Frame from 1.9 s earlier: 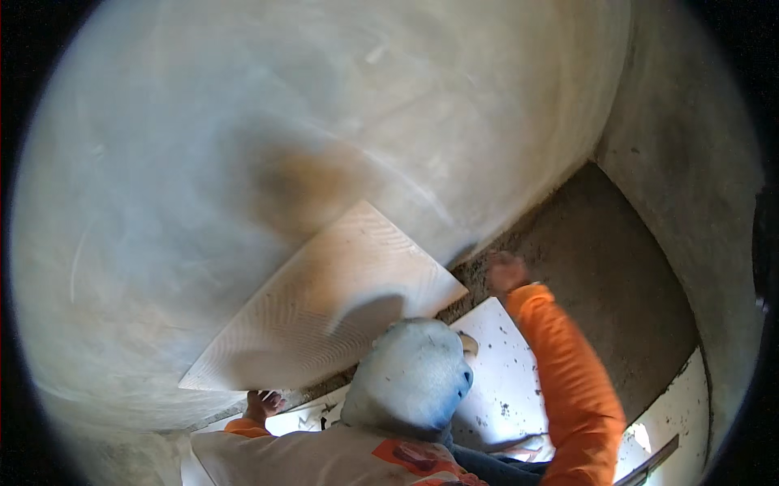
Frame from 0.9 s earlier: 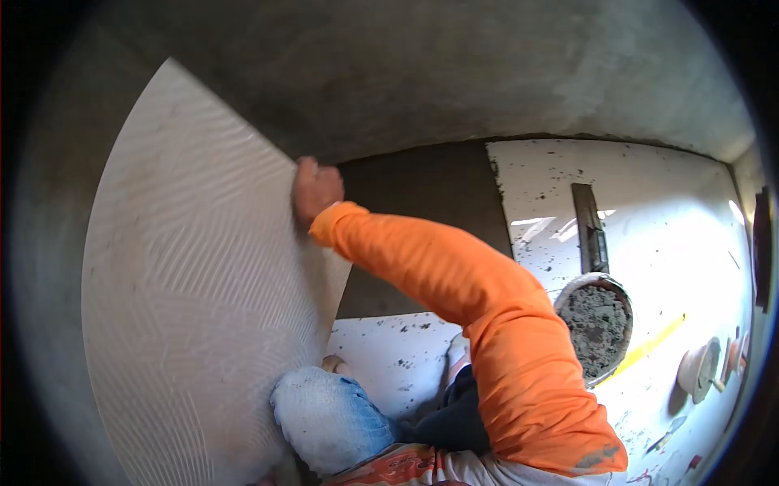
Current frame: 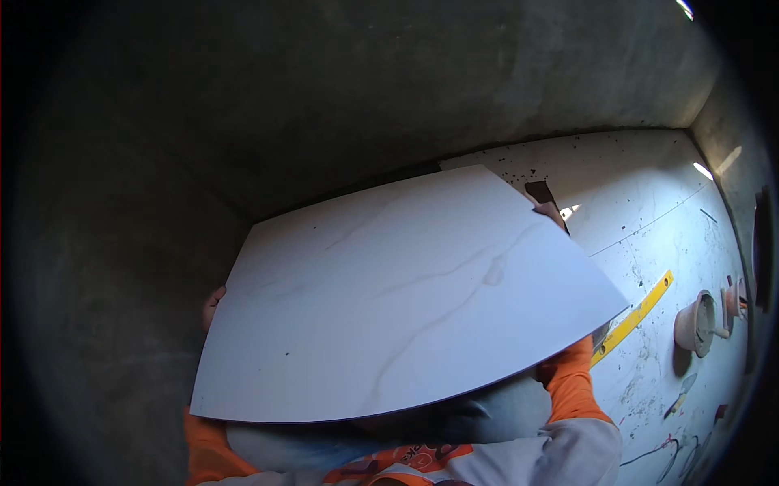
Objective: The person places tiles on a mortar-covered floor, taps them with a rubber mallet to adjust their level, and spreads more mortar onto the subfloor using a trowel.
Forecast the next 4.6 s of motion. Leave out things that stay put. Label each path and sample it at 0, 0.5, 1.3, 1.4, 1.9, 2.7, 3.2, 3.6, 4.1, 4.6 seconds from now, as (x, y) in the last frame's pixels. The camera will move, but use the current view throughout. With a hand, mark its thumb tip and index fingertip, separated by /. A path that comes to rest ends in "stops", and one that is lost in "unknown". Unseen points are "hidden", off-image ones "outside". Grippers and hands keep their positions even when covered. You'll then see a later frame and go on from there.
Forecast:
large white marble-pattern tile: (377, 292) (366, 282) (368, 265) (371, 263) (370, 266) (376, 262) (383, 260) (383, 263) stops
left hand: (221, 285)/(241, 282) (264, 285)/(269, 293) (273, 272)/(275, 285) (275, 269)/(278, 283) (271, 270)/(272, 281) (266, 268)/(272, 274) (274, 271)/(272, 275) (278, 274)/(276, 279) (281, 277)/(274, 281) (282, 271)/(268, 282)
right hand: (538, 203)/(524, 194) (458, 228)/(469, 227) (451, 217)/(462, 220) (453, 215)/(464, 218) (451, 217)/(465, 220) (463, 314)/(462, 328) (468, 311)/(474, 325) (471, 312)/(477, 328) (471, 313)/(477, 329) (418, 301)/(425, 302)

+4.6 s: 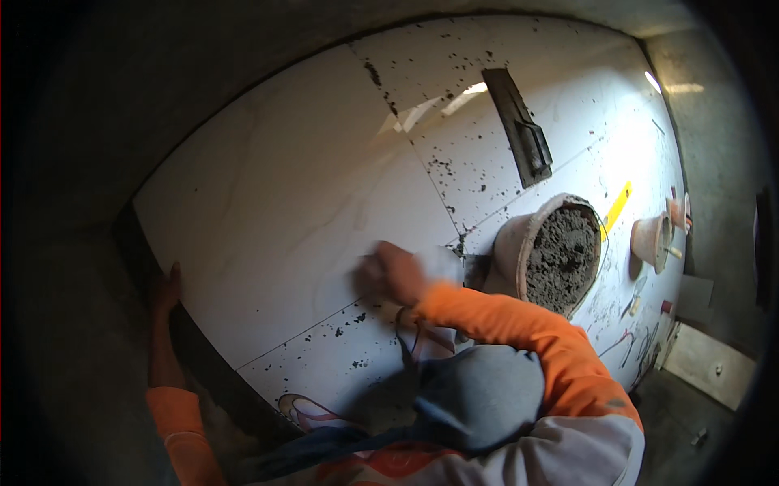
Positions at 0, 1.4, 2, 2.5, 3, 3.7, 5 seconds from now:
left hand: (178, 265)/(169, 282) (277, 227)/(242, 215) (283, 151)/(258, 127) (296, 156)/(270, 133) (385, 290)/(362, 259) (371, 417)/(375, 396) (215, 263)/(197, 244)
right hand: (366, 265)/(376, 261) (315, 156)/(315, 123) (302, 132)/(322, 91) (335, 149)/(347, 106) (331, 211)/(332, 164) (365, 285)/(341, 257) (212, 265)/(187, 236)

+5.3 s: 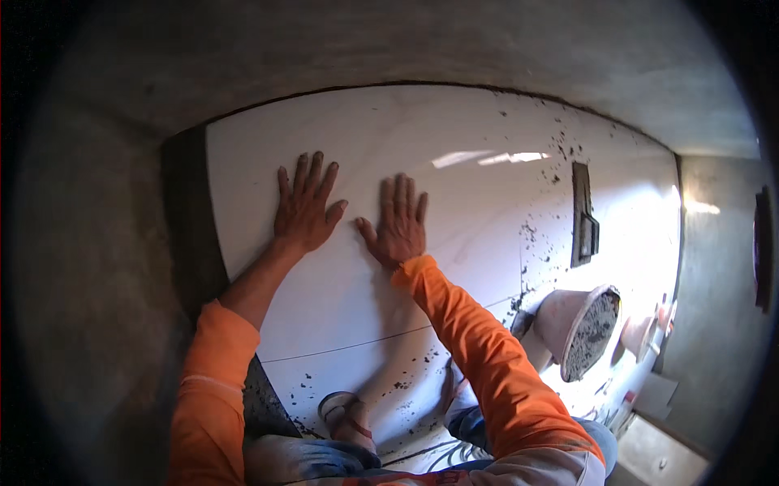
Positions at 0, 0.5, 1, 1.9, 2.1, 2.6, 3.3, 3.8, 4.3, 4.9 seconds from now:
rubber mallet with wooden handle: hidden (531, 373) (531, 373) (522, 389) (495, 347) (398, 252) (396, 227) (367, 221) (373, 203) (345, 200)
left hand: (338, 202)/(328, 165) (393, 147)/(402, 111) (387, 139)/(400, 107) (350, 232)/(357, 193) (317, 204)/(304, 166) (318, 207)/(301, 170) (321, 200)/(312, 159) (298, 183)/(270, 158) (298, 175)/(272, 149) (277, 149)/(259, 118)
right hand: (362, 211)/(395, 173) (398, 159)/(438, 135) (392, 232)/(423, 209) (511, 413)/(518, 417) (472, 383)/(473, 381) (393, 296)/(398, 309) (399, 280)/(404, 294) (373, 267)/(380, 285) (380, 251)/(385, 268) (361, 255)/(366, 271)

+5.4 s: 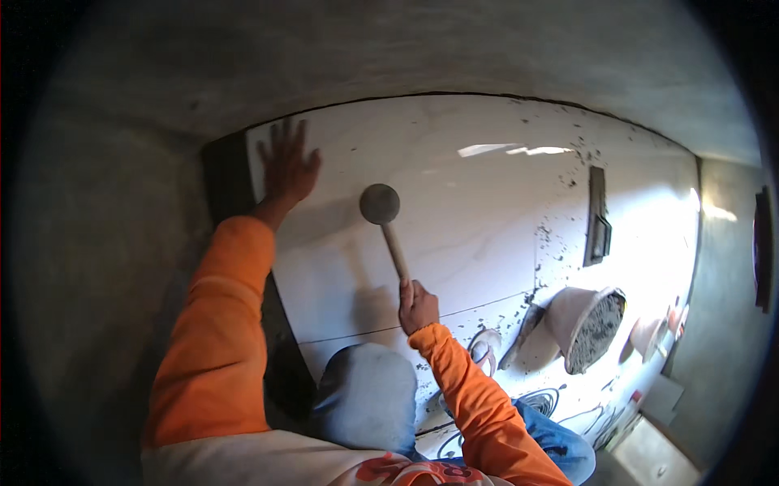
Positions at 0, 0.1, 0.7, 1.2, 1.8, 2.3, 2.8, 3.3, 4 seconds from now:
rubber mallet with wooden handle: (387, 231) (402, 239) (469, 232) (452, 232) (516, 377) (537, 369) (539, 358) stops
left hand: (315, 149)/(302, 119) (317, 149)/(305, 118) (452, 156)/(458, 125) unknown
right hand: (401, 280)/(405, 291) (407, 280)/(410, 290) (462, 277)/(454, 291) (457, 279)/(452, 294) (514, 405)/(521, 407) (506, 382)/(518, 379) (504, 341)/(516, 339) (509, 357)/(522, 352) (493, 301)/(480, 304)

